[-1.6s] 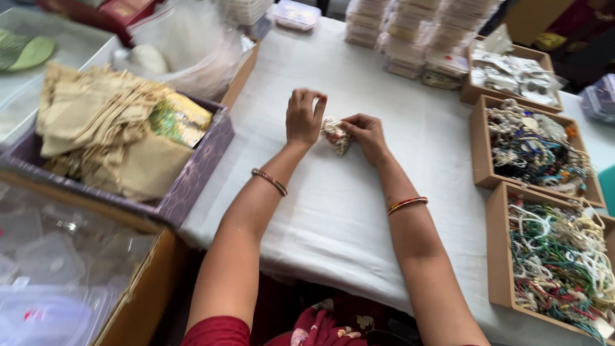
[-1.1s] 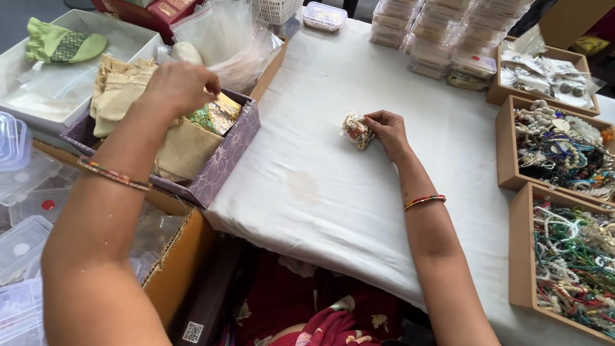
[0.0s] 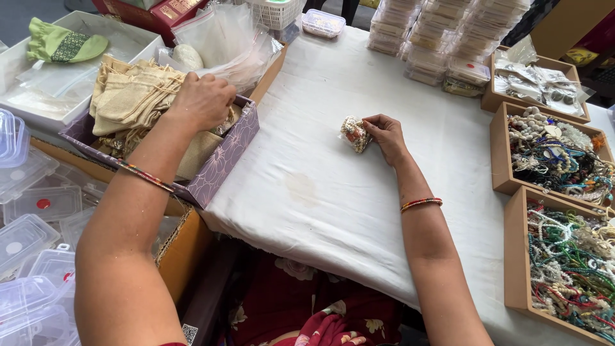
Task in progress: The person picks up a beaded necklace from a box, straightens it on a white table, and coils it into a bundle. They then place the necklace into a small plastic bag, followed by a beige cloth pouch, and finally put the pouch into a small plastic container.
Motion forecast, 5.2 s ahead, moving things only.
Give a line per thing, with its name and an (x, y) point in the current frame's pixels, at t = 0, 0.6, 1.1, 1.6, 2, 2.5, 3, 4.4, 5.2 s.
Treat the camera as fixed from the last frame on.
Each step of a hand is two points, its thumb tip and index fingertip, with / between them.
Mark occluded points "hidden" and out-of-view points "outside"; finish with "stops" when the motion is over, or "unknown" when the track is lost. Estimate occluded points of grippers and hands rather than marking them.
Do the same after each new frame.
beaded necklace in small clear plastic bag: (356, 134) (356, 134) (355, 135) (354, 134) (357, 136) (374, 121) (368, 118) (359, 142) (361, 141)
beige cloth drawstring pouch: (199, 154) (199, 154) (199, 154) (190, 143) (284, 87) (319, 100) (326, 105) (346, 96) (344, 112)
left hand: (223, 100)/(225, 101) (234, 115)/(236, 105) (198, 96)/(198, 88) (194, 121)/(193, 117) (270, 59)/(265, 28) (338, 132)/(330, 120) (331, 121)/(331, 118) (346, 130)/(347, 126) (348, 137)/(347, 136)
right hand: (365, 121)/(362, 121) (366, 121)/(362, 121) (364, 122)/(361, 122) (364, 121)/(360, 121) (367, 122)/(364, 122) (390, 115)/(389, 115) (383, 114)/(383, 113) (369, 127)/(365, 125) (375, 127)/(374, 127)

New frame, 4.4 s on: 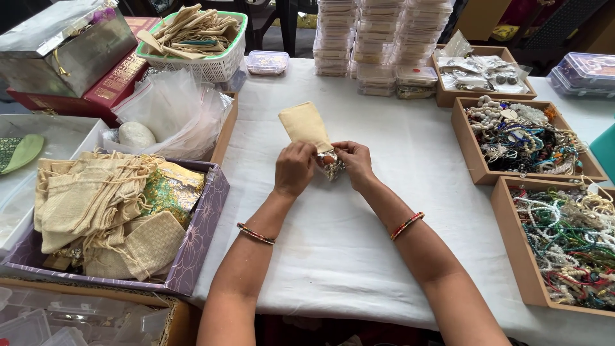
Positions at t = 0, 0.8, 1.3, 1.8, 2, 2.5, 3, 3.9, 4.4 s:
beige cloth drawstring pouch: (306, 128) (308, 142) (303, 139) (318, 136) (320, 138) (323, 139) (324, 140) (323, 134) (330, 138)
right hand: (335, 148)/(331, 146) (340, 147)/(340, 147) (327, 157)/(330, 151) (320, 162)/(331, 154) (319, 165)/(327, 149) (329, 160)/(330, 150) (323, 167)/(325, 150) (329, 145)/(333, 135) (317, 175)/(325, 165)

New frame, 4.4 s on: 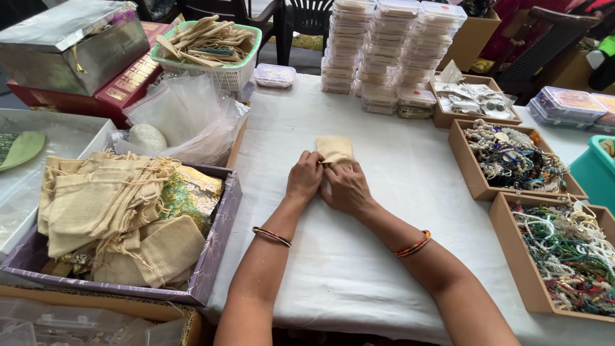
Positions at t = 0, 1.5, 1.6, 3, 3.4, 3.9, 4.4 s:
beige cloth drawstring pouch: (334, 151) (325, 148) (328, 153) (326, 155) (328, 161) stops
left hand: (323, 164)/(321, 161) (328, 178)/(324, 175) (329, 176)/(326, 172) (307, 169)/(307, 168) (319, 178)/(319, 178) (323, 177)/(317, 172) (321, 168)/(321, 165)
right hand: (320, 186)/(327, 177) (320, 159)/(321, 136) (321, 160)/(322, 135) (345, 175)/(344, 167) (343, 171)/(337, 173) (336, 174)/(338, 171) (333, 176)/(328, 165)

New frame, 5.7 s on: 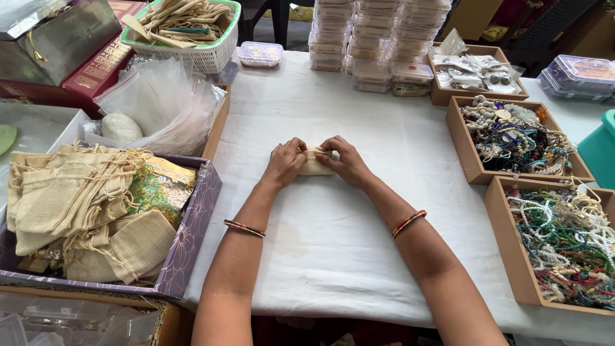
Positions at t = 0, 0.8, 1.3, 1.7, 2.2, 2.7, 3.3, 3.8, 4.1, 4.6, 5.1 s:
beige cloth drawstring pouch: (314, 161) (310, 151) (311, 150) (313, 150) (314, 152) (326, 142) (324, 145) (320, 149) (322, 157) (319, 165) (320, 159)
left hand: (303, 152)/(303, 151) (308, 142)/(298, 145) (311, 144)/(300, 143) (316, 148)/(303, 144) (314, 147)/(303, 145) (321, 153)/(303, 135) (316, 152)/(312, 149) (321, 155)/(312, 148) (318, 151)/(313, 150) (316, 150)/(308, 140) (317, 153)/(313, 142)
right hand: (318, 156)/(321, 154) (321, 158)/(323, 155) (322, 154)/(327, 147) (321, 158)/(315, 155) (324, 152)/(320, 148) (332, 146)/(334, 143) (328, 149)/(332, 147) (325, 152)/(329, 150) (327, 148)/(326, 150) (327, 149)/(335, 150) (319, 160)/(317, 144)

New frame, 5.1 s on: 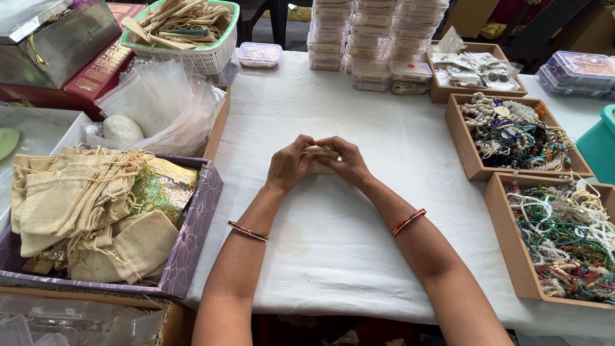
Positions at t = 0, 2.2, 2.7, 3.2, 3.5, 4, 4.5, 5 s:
beige cloth drawstring pouch: (319, 159) (305, 157) (358, 115) (293, 161) (293, 169) hidden hidden hidden
small clear plastic container with hinged lid: hidden hidden (295, 146) (295, 158) (296, 162) (301, 168) (306, 157) (305, 154)
right hand: (317, 159)/(316, 144) (309, 158)/(316, 148) (360, 120)/(365, 119) (303, 166)/(303, 159) (305, 177)/(308, 175) (306, 172)/(306, 159) (323, 177)/(315, 152) (320, 179)/(314, 149)

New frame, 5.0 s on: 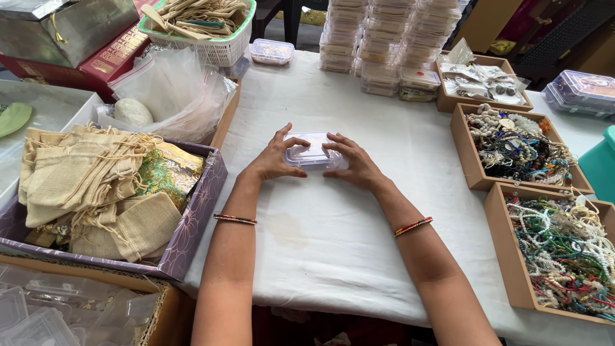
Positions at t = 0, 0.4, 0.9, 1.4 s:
left hand: (304, 179)/(308, 145) (304, 168)/(300, 136) (309, 157)/(311, 132) (304, 155)/(306, 128)
right hand: (324, 177)/(320, 146) (323, 166)/(326, 135) (329, 157)/(331, 132) (328, 159)/(332, 129)

